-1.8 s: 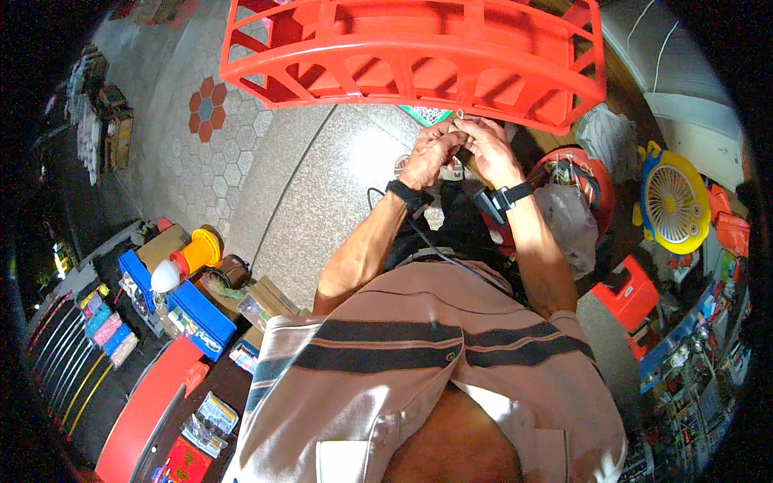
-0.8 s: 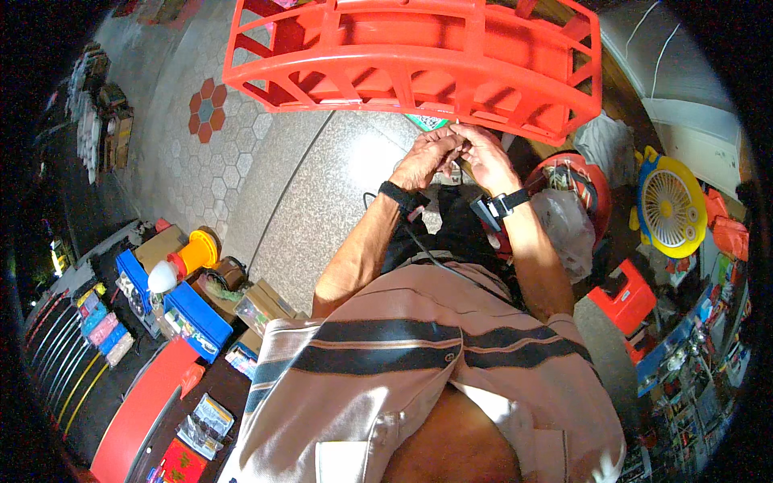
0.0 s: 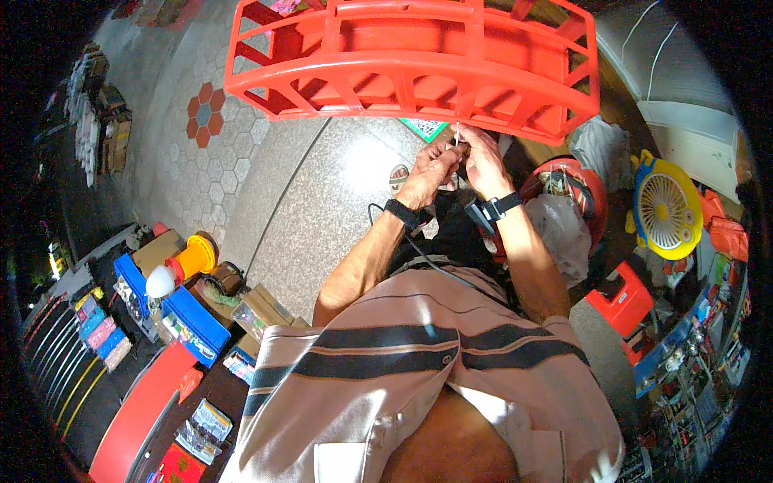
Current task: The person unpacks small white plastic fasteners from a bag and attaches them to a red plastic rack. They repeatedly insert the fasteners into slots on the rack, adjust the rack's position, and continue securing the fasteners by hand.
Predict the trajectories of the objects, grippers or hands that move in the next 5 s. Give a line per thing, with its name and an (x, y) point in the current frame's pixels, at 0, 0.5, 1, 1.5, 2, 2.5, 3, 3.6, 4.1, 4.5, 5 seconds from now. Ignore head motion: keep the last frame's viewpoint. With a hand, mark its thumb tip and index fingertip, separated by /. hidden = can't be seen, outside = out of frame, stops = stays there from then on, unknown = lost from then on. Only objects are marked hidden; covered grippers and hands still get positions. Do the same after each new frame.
left hand: (459, 151)/(461, 157) (423, 125)/(424, 105) (418, 118)/(422, 111) (459, 139)/(454, 146) (466, 142)/(463, 149) (468, 143)/(468, 148) (465, 135)/(466, 151) (470, 138)/(469, 148) (472, 127)/(468, 142) (465, 131)/(462, 141) (461, 133)/(464, 145)
right hand: (465, 127)/(458, 126) (477, 132)/(483, 114) (481, 129)/(480, 113) (479, 131)/(477, 127) (464, 126)/(454, 126) (461, 120)/(452, 121) (467, 121)/(453, 125) (470, 117)/(458, 125) (465, 118)/(454, 123) (464, 117)/(456, 122) (469, 119)/(462, 126)

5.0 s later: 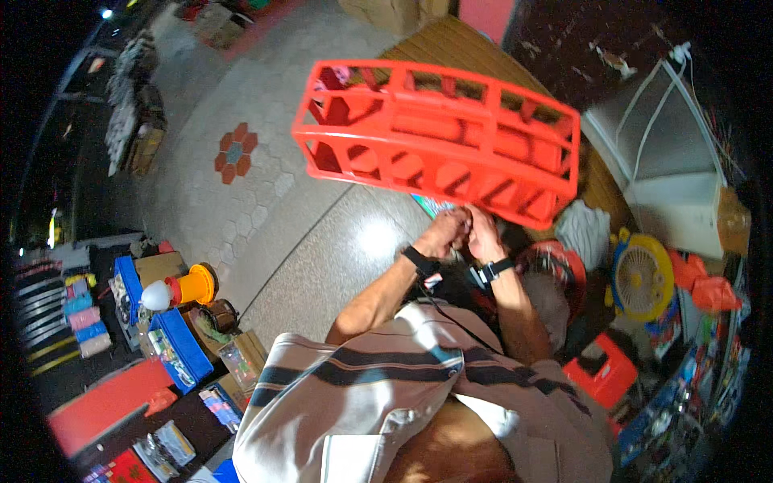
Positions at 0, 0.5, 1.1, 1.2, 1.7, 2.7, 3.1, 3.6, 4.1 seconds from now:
single white zip tie: hidden (465, 211) (469, 196) (469, 197) (462, 206) (468, 195) (470, 199) (472, 203) (477, 205)
left hand: (465, 215)/(467, 226) (468, 221)/(471, 228) (468, 194)/(469, 201) (468, 193)/(470, 201) (382, 228)/(389, 228) (364, 226)/(371, 225) (330, 191)/(334, 191) (326, 153)/(321, 147) (322, 158)/(323, 156)
right hand: (473, 205)/(466, 210) (474, 218)/(475, 202) (471, 217)/(472, 211) (470, 217)/(472, 210) (459, 212)/(468, 201) (463, 198)/(471, 205) (484, 215)/(487, 211) (491, 197)/(478, 206) (494, 198)/(479, 202)

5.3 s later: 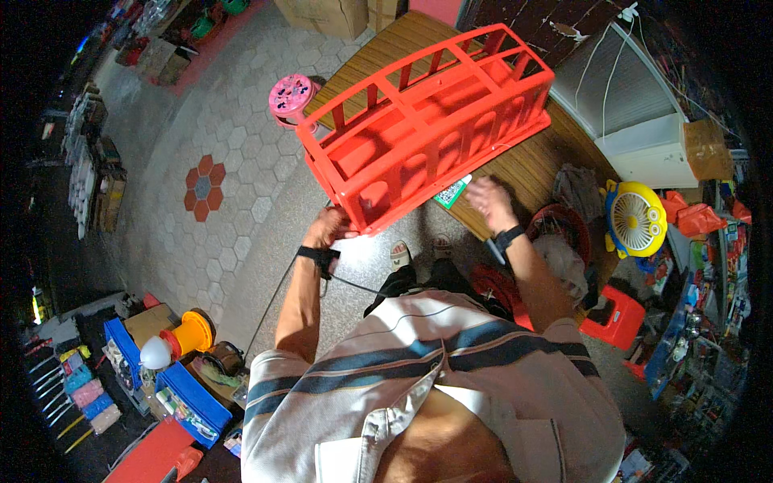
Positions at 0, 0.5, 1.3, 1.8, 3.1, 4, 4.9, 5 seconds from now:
red plastic rack: (429, 130) (429, 132) (432, 129) (436, 117) (451, 122) (447, 126) stops
single white zip tie: hidden hidden hidden (487, 115) (506, 146) (502, 151) hidden hidden
left hand: (354, 209)/(358, 211) (361, 214)/(361, 216) (348, 214)/(351, 212) (337, 214)/(342, 212) (344, 198)/(344, 186) (351, 208)/(344, 203) (349, 215)/(352, 217) (347, 214)/(351, 217)
right hand: (486, 177)/(476, 181) (438, 185)/(442, 190) (480, 165)/(478, 162) (494, 122)/(486, 121) (506, 150)/(501, 152) (494, 162)/(491, 157) (496, 153)/(490, 147) (497, 153)/(491, 146)

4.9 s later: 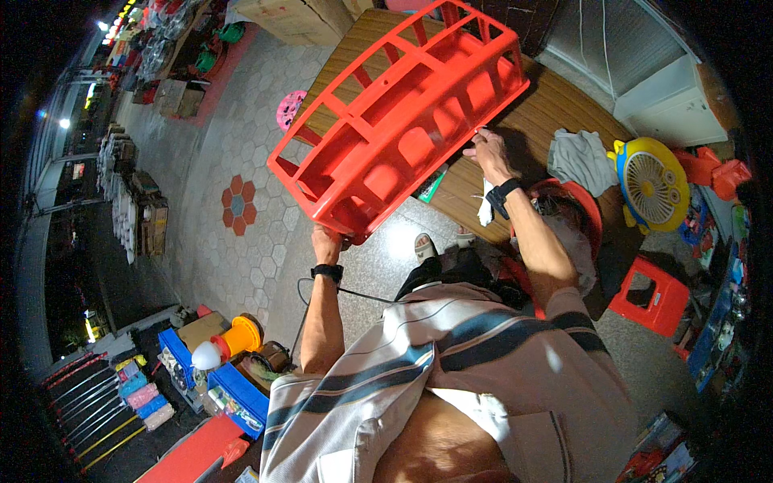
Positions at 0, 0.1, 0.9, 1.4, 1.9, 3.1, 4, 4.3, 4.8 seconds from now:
left hand: (337, 222)/(342, 223) (336, 221)/(341, 223) (339, 221)/(344, 223) (342, 221)/(340, 221) (339, 220)/(340, 220) (319, 229)/(321, 227) (337, 229)/(337, 227) (342, 225)/(337, 220) (345, 220)/(335, 218)
right hand: (475, 134)/(471, 129) (476, 134)/(472, 128) (461, 134)/(460, 140) (461, 135)/(461, 141) (461, 136)/(459, 141) (453, 165)/(447, 168) (460, 157)/(458, 161) stops

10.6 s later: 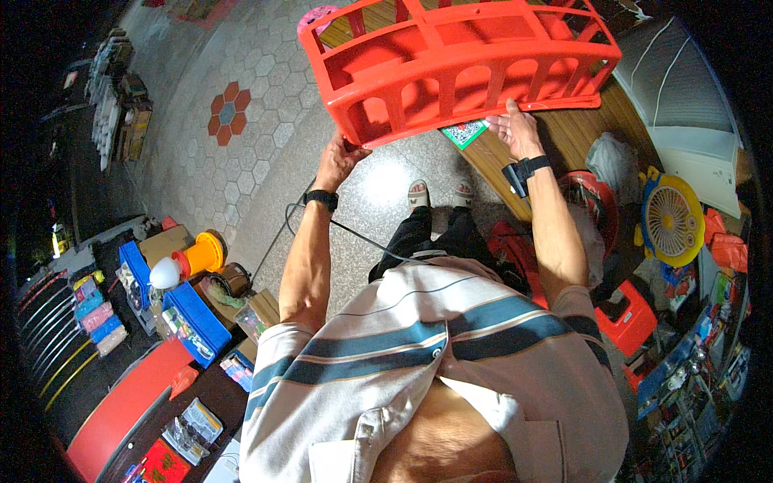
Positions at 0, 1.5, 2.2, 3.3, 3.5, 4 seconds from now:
left hand: (367, 150)/(359, 126) (362, 177)/(347, 158) (448, 199)/(451, 190) (498, 189)/(490, 188) (496, 184)/(487, 188) (487, 180)/(485, 186)
right hand: (509, 98)/(499, 109) (541, 144)/(535, 146) (513, 167)/(523, 175) (509, 170)/(504, 167) (505, 170)/(500, 168) (503, 167)/(498, 165)

